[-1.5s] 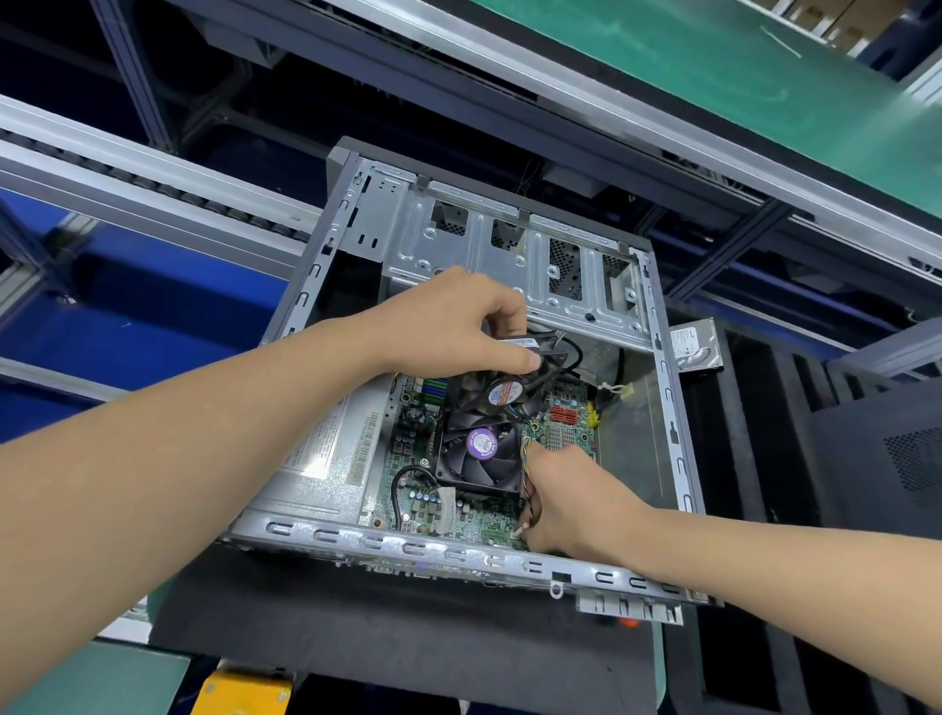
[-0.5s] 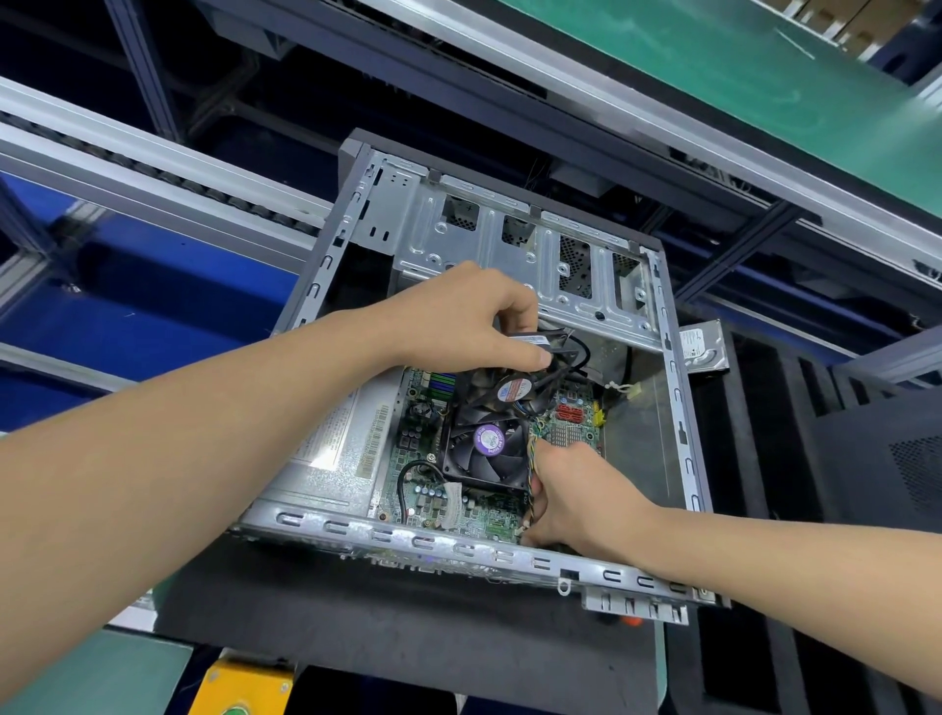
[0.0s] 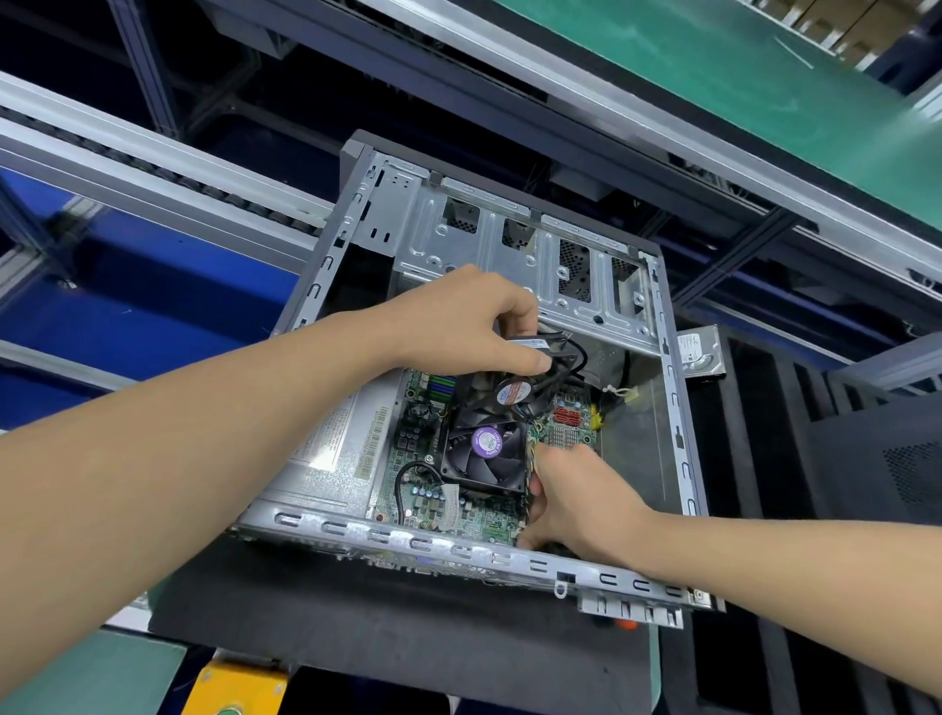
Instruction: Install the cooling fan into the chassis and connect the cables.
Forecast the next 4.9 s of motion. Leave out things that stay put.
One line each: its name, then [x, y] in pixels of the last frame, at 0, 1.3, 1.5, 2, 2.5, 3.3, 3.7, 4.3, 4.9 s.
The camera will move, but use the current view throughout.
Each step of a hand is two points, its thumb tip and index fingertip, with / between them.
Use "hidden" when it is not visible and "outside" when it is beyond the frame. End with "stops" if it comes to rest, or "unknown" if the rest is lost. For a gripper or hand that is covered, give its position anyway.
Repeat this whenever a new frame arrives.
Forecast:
black cooling fan with cable: [514, 392] [510, 396] [511, 395] [512, 397] [513, 398] [517, 398] [517, 399] [540, 438] [524, 541]
left hand: [547, 360]/[521, 352] [547, 363]/[521, 355] [547, 364]/[519, 355] [546, 363]/[521, 355] [546, 364]/[522, 357] [550, 366]/[522, 359] [551, 366]/[522, 361] [556, 395]/[525, 384] [462, 508]/[469, 517]
right hand: [520, 550]/[538, 497] [541, 535]/[542, 496] [535, 543]/[542, 497] [536, 541]/[539, 494] [534, 538]/[539, 496] [532, 549]/[540, 495] [529, 542]/[543, 493] [555, 521]/[539, 413] [519, 526]/[512, 528]

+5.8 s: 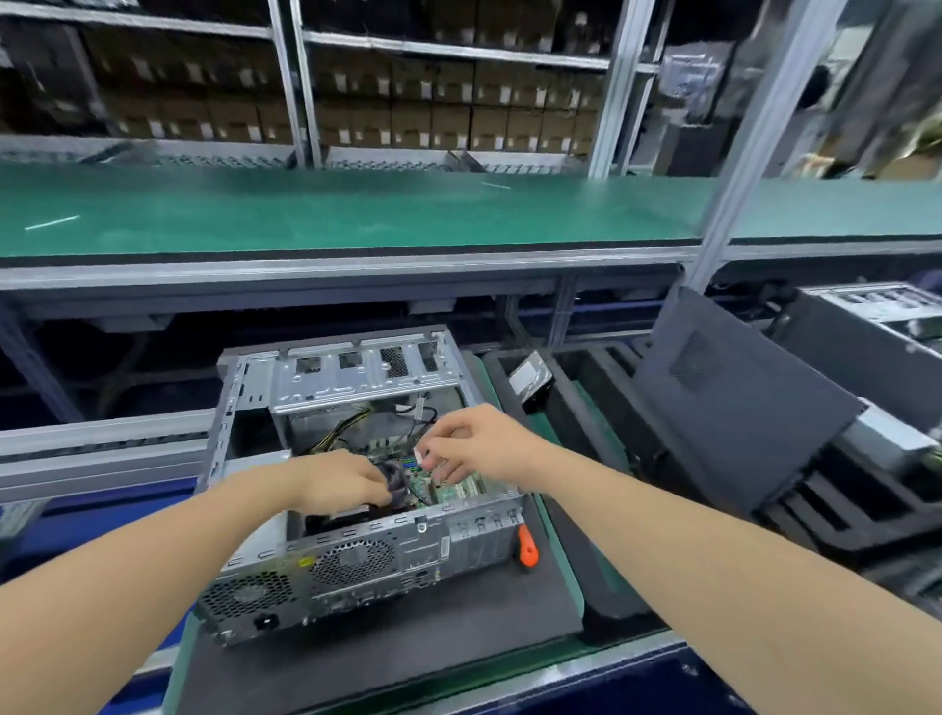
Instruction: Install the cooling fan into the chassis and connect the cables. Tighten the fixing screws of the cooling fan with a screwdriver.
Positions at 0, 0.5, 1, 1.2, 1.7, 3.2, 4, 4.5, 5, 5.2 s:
black cooling fan with cable: [368, 510] [346, 519] [364, 516] [406, 500] [422, 500] [422, 500] [422, 500] hidden hidden hidden
orange and black screwdriver: [525, 541] [525, 541] [525, 541] [525, 541] [525, 541] [525, 541] [525, 541] [525, 541] [532, 525] [539, 482]
small screw: hidden hidden hidden hidden hidden hidden hidden [578, 410] [526, 417] [501, 420]
left hand: [391, 493]/[373, 506] [377, 525]/[364, 527] [376, 516]/[374, 522] [394, 483]/[396, 494] [580, 452]/[592, 451] [549, 457]/[565, 449] [546, 472]/[563, 463] [579, 410]/[584, 409] [514, 403]/[505, 408] [495, 414]/[495, 418]
right hand: [433, 443]/[425, 450] [577, 432]/[568, 437] [633, 463]/[628, 466] [616, 470]/[609, 475] [586, 482]/[583, 487] [582, 463]/[574, 471] [579, 498]/[575, 492] [578, 408]/[587, 410] [509, 513]/[529, 505] [516, 476]/[526, 475]

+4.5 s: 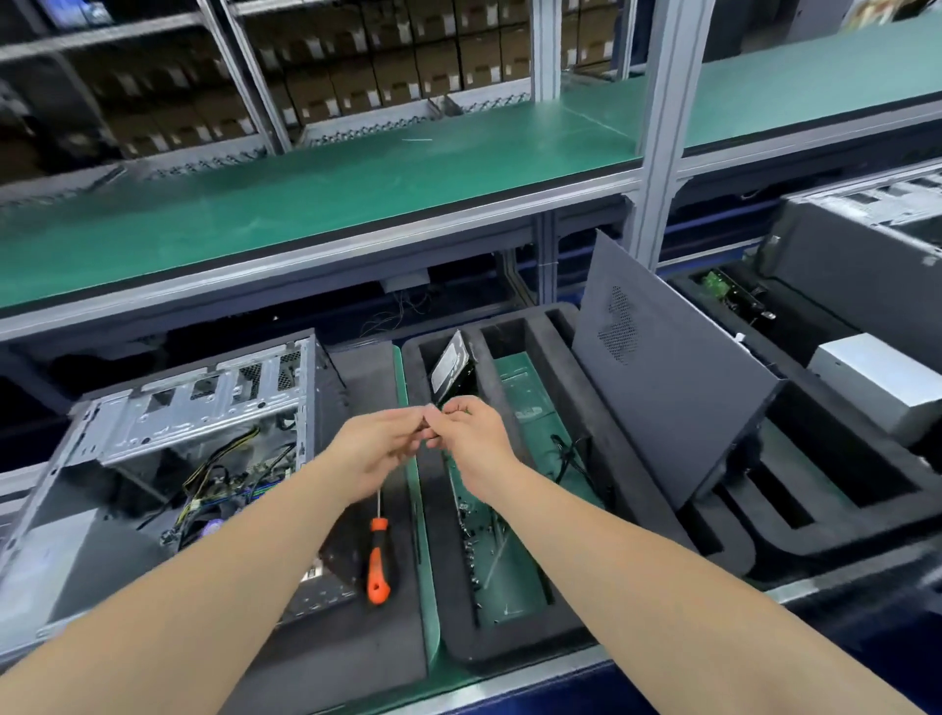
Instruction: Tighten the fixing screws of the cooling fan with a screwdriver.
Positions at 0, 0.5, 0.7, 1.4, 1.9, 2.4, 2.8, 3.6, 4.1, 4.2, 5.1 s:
black cooling fan with cable: hidden hidden hidden hidden hidden hidden hidden [195, 545] [178, 561] [178, 565] [150, 572]
orange and black screwdriver: [378, 550] [376, 557] [381, 507] [130, 626] [69, 684] outside outside [193, 669] [200, 655] [203, 656] [188, 702]
small screw: [425, 419] [336, 445] [294, 457] [106, 511] [41, 569] [88, 551] [80, 564] [149, 520] [154, 522] [156, 522] [140, 562]
left hand: [422, 420]/[434, 416] [310, 434]/[311, 438] [278, 454]/[289, 454] [93, 495]/[126, 500] [44, 545]/[68, 562] [95, 554]/[115, 548] [97, 567]/[125, 558] [181, 546]/[162, 500] [147, 586]/[154, 592] [158, 591]/[164, 596] [143, 576]/[173, 577]
right hand: [426, 415]/[441, 415] [362, 542]/[387, 530] [364, 502]/[382, 496] [122, 620]/[114, 619] [55, 693]/[72, 679] [101, 677]/[79, 665] [105, 678]/[78, 670] [192, 628]/[152, 617] [196, 618]/[161, 610] [198, 619]/[162, 611] [182, 669]/[152, 656]

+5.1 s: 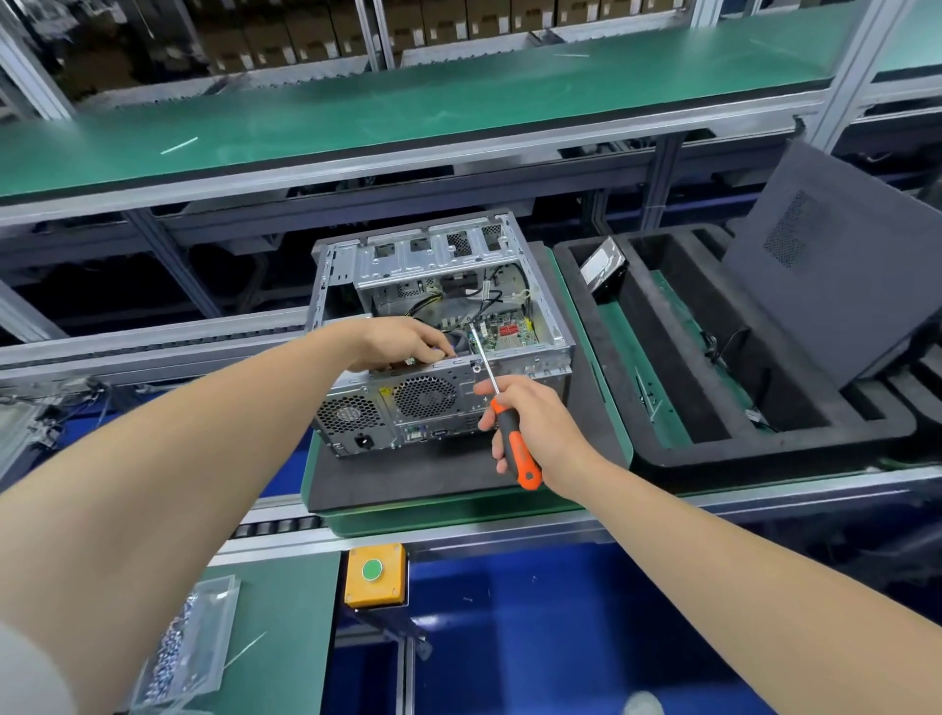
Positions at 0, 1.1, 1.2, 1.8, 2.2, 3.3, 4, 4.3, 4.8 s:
orange and black screwdriver: [508, 425] [478, 490] [476, 489] [472, 482] [465, 478] [465, 478] [472, 479] [472, 471] [468, 477]
small screw: [473, 326] [450, 391] [446, 382] [447, 386] [444, 379] hidden hidden hidden hidden
left hand: [436, 355]/[454, 362] [416, 364]/[415, 364] [410, 364]/[416, 364] [414, 360]/[415, 366] [432, 350]/[425, 363] [424, 363]/[451, 357] [425, 365]/[447, 357] [443, 365]/[446, 357] [446, 362]/[450, 363]
right hand: [501, 404]/[475, 394] [471, 464]/[450, 456] [470, 463]/[449, 455] [466, 454]/[447, 445] [461, 448]/[449, 438] [462, 433]/[445, 445] [445, 435]/[456, 471] [482, 432]/[440, 470] [471, 441]/[444, 470]

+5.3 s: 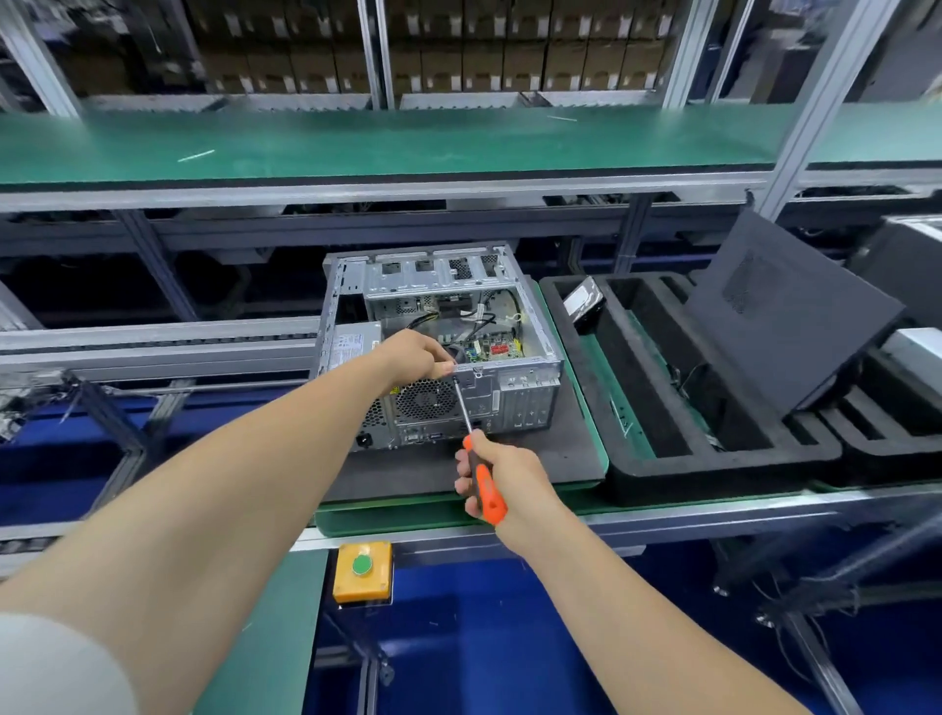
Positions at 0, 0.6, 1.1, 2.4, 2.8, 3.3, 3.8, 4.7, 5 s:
orange and black screwdriver: [475, 460] [468, 457] [471, 456] [465, 463] [485, 439] [473, 459] stops
right hand: [474, 435]/[459, 460] [470, 434]/[441, 456] [454, 428]/[454, 455] [461, 438]/[445, 458] [480, 432]/[486, 466] [473, 436]/[444, 457] [460, 420]/[455, 451] [477, 439]/[446, 465] [473, 436]/[446, 460]

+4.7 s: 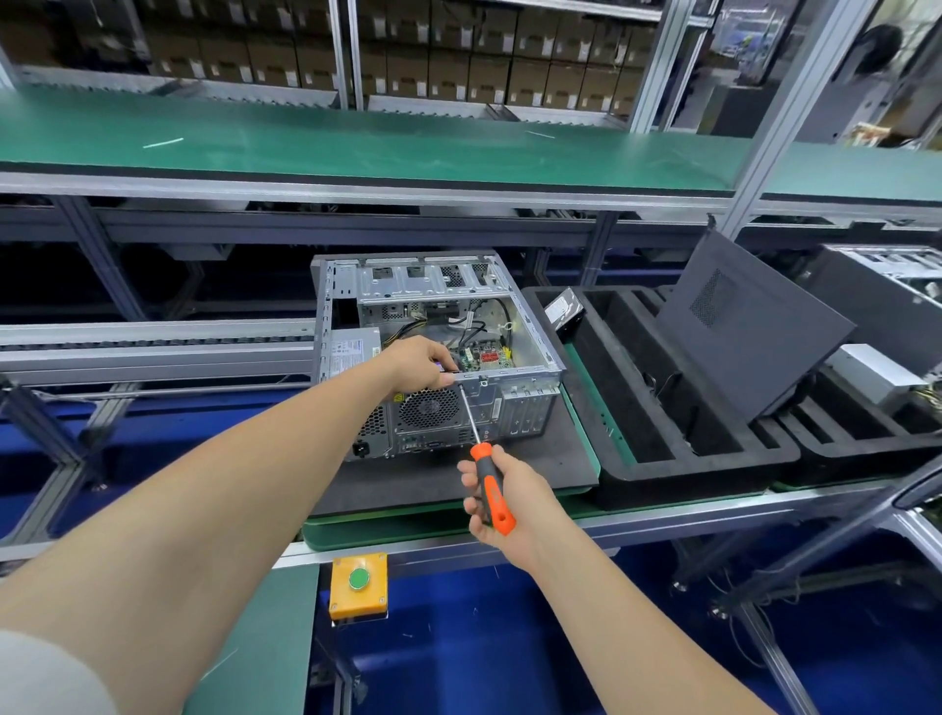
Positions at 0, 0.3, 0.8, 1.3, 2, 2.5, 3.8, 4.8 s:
orange and black screwdriver: [487, 469] [484, 463] [484, 478] [610, 435] [665, 372] [664, 373] [604, 305] [479, 419]
small screw: hidden hidden hidden hidden hidden hidden [538, 259] [444, 329]
left hand: [453, 376]/[453, 373] [452, 375]/[454, 371] [454, 372]/[445, 382] [500, 324]/[499, 339] [603, 392]/[608, 394] [600, 420]/[597, 411] [536, 261]/[537, 259] [443, 333]/[446, 332]
right hand: [490, 448]/[459, 474] [486, 444]/[458, 469] [484, 453]/[461, 477] [606, 419]/[590, 430] [659, 379]/[660, 378] [661, 380]/[660, 381] [599, 298]/[589, 313] [471, 392]/[454, 399]

